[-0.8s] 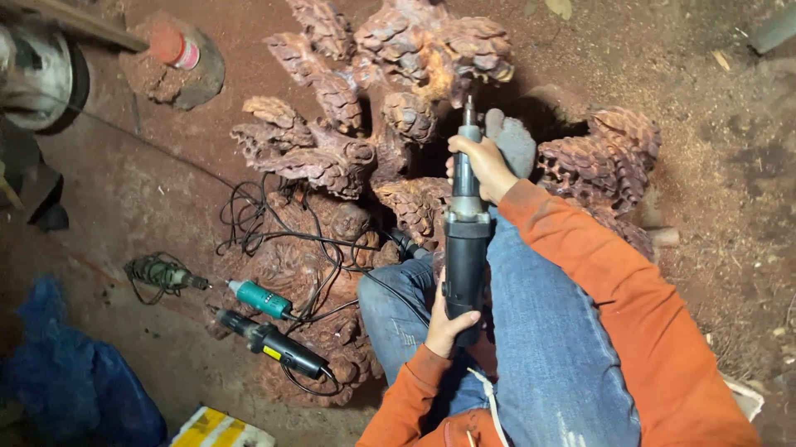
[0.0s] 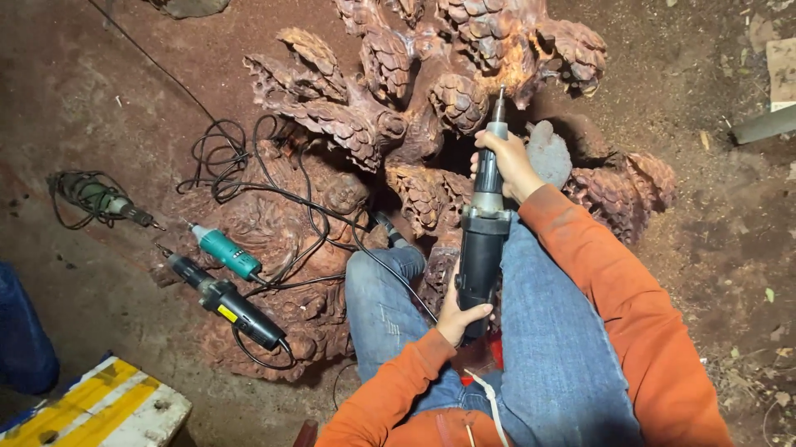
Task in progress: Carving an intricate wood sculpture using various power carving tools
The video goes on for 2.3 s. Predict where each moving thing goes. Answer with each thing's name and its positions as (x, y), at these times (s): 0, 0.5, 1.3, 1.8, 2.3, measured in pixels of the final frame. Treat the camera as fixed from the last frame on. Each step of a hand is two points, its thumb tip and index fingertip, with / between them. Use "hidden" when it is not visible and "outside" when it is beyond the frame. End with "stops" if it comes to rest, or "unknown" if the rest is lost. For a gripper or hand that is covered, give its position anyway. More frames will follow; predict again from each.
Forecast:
large black and grey die grinder: (485, 223) (488, 220) (480, 254) (506, 280) (509, 316)
left hand: (493, 306)/(461, 256) (502, 302)/(467, 257) (470, 364)/(449, 294) (461, 399)/(451, 341) (459, 420)/(453, 368)
right hand: (478, 140)/(481, 135) (477, 138)/(483, 135) (486, 165)/(479, 167) (531, 181)/(526, 184) (532, 223)/(526, 222)

